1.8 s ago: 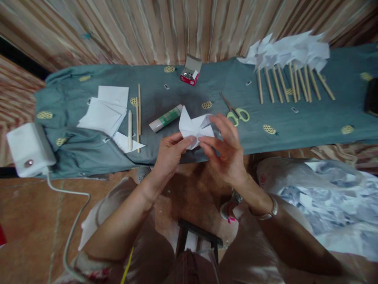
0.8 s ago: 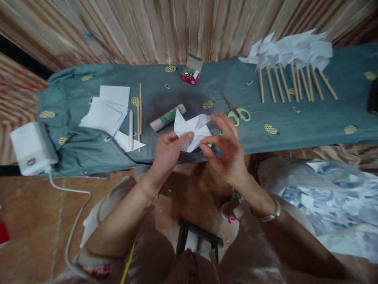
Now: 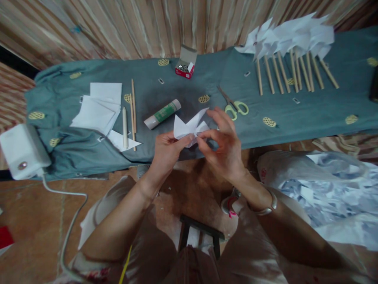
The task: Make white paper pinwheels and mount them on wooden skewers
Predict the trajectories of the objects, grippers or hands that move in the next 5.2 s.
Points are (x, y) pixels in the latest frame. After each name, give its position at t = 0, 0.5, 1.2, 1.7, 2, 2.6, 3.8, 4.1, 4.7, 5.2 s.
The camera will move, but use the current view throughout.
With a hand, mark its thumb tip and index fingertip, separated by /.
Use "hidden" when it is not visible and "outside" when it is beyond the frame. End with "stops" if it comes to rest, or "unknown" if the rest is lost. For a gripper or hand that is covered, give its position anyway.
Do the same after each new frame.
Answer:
white paper pinwheel: (192, 131) (192, 131) (192, 131) (189, 126) (186, 127) (183, 131) (181, 131) (180, 132) (174, 136) (181, 135)
left hand: (196, 136)/(193, 133) (196, 135)/(193, 135) (195, 134)/(192, 135) (190, 131)/(188, 132) (188, 129)/(184, 134) (183, 132)/(182, 141) (181, 131)/(184, 140) (179, 132)/(181, 146) (172, 136)/(179, 150) (180, 134)/(188, 144)
right hand: (199, 139)/(198, 141) (199, 137)/(197, 140) (198, 138)/(197, 143) (202, 141)/(199, 138) (216, 133)/(214, 130) (206, 135)/(203, 134) (185, 72)/(181, 71) (182, 69)/(183, 72) (186, 72)/(186, 67) (183, 69)/(185, 71)

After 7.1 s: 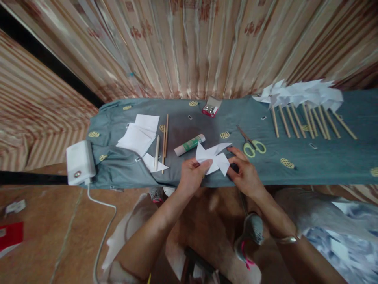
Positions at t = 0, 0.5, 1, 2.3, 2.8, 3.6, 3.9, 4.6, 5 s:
white paper pinwheel: (213, 159) (215, 159) (216, 158) (221, 162) (221, 163) (220, 164) (220, 163) (217, 163) (215, 165)
metal thumbtack: hidden hidden (234, 166) (223, 167) (224, 168) (223, 168) (223, 167) (222, 166) (218, 168)
left hand: (216, 160)/(212, 163) (218, 161)/(214, 164) (218, 162)/(214, 165) (227, 167)/(220, 168) (229, 168)/(222, 169) (225, 169)/(221, 172) (224, 170)/(222, 170) (223, 169)/(218, 167) (225, 172)/(215, 169)
right hand: (227, 166)/(225, 168) (230, 169)/(229, 170) (235, 165)/(235, 167) (226, 169)/(226, 171) (227, 169)/(227, 171) (226, 169)/(227, 171) (225, 169)/(225, 170) (221, 168)/(222, 169) (218, 170)/(224, 161)

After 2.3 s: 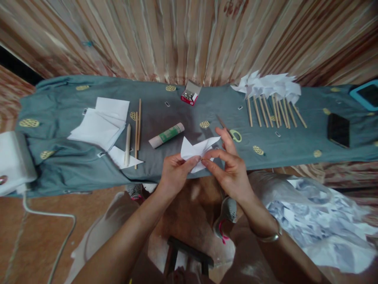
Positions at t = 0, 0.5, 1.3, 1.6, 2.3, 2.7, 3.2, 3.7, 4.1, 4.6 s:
white paper pinwheel: (199, 153) (199, 154) (198, 155) (198, 154) (195, 155) (193, 156) (196, 158) (203, 160) stops
left hand: (205, 158)/(198, 160) (206, 159)/(200, 160) (203, 160)/(200, 164) (202, 161)/(200, 161) (202, 161)/(197, 159) (202, 163)/(193, 160) (206, 165)/(197, 161) (208, 165)/(200, 166) (209, 165)/(202, 166) (206, 164)/(200, 166)
right hand: (204, 160)/(204, 162) (205, 160)/(205, 162) (204, 161)/(205, 162) (203, 160)/(204, 161) (199, 159)/(200, 161) (196, 162)/(202, 152) (199, 165)/(210, 138) (206, 166)/(213, 142) stops

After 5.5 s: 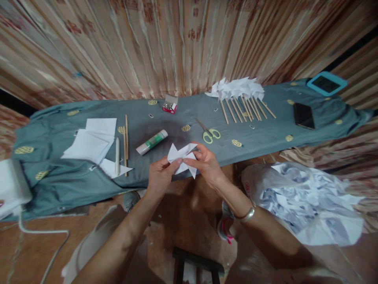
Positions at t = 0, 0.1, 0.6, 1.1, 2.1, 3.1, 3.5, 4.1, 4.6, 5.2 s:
white paper pinwheel: (182, 159) (182, 159) (182, 159) (183, 159) (183, 159) (183, 158) (182, 159) (182, 159) (182, 156) (187, 152)
metal thumbtack: (182, 159) (182, 159) (182, 160) (183, 160) (183, 160) (183, 159) (182, 160) (183, 159) (183, 156) (188, 152)
left hand: (184, 160)/(182, 159) (183, 159)/(183, 159) (183, 160)/(181, 159) (186, 160)/(181, 157) (186, 160)/(181, 157) (183, 160)/(179, 158) (183, 160)/(179, 156) (183, 159)/(179, 154) (179, 153)/(179, 154) (128, 138)/(127, 132)
right hand: (184, 160)/(190, 145) (183, 160)/(190, 145) (183, 161)/(190, 145) (183, 161)/(190, 145) (183, 161)/(188, 149) (183, 159)/(188, 148) (182, 161)/(186, 148) (183, 160)/(185, 149) (184, 157)/(186, 147) (188, 151)/(191, 142)

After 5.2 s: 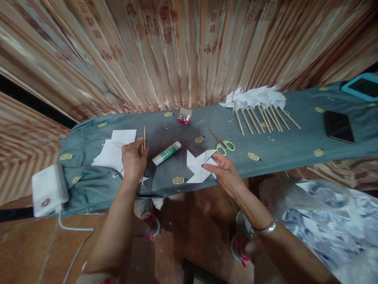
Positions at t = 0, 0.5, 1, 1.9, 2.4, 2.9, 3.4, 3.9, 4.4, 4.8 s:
white paper pinwheel: (201, 166) (203, 164) (204, 164) (211, 185) (204, 183) (198, 176) stops
wooden skewer: (145, 145) (146, 144) (149, 144) (197, 190) stops
metal thumbtack: (202, 166) (204, 164) (205, 164) (213, 185) hidden hidden hidden hidden hidden hidden
left hand: (146, 149)/(145, 143) (146, 149)/(146, 142) (147, 147)/(145, 141) (198, 200)/(198, 197) (194, 195)/(196, 194) stops
right hand: (202, 166)/(205, 156) (204, 165)/(207, 155) (205, 165)/(207, 155) (214, 187)/(215, 169) (208, 184)/(208, 167) (204, 178)/(201, 164) (205, 178)/(197, 175) (205, 177)/(199, 174) stops

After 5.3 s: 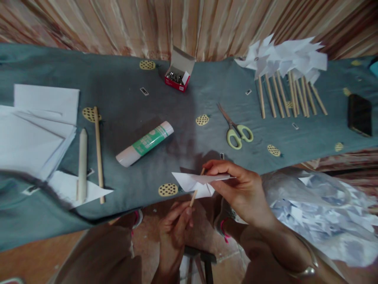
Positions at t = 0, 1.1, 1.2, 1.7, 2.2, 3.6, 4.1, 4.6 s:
white paper pinwheel: (201, 182) (208, 182) (209, 182) (234, 172) (230, 155) (235, 148) (234, 147) (232, 141)
wooden skewer: (194, 197) (200, 216) (200, 219) (208, 227) (208, 201) (208, 189) stops
metal thumbtack: hidden (213, 185) (215, 186) (235, 171) (230, 155) (235, 148) (234, 147) (232, 141)
left hand: (192, 206)/(194, 203) (202, 229)/(202, 218) (204, 232)/(202, 219) (219, 229)/(211, 212) (219, 204)/(210, 192) (220, 200)/(206, 187) (220, 198)/(206, 186) (220, 198)/(205, 184)
right hand: (208, 180)/(207, 178) (215, 190)/(217, 181) (217, 193)/(218, 181) (247, 189)/(239, 169) (234, 160)/(227, 152) (253, 165)/(241, 163) (247, 165)/(237, 164) (267, 152)/(250, 163)

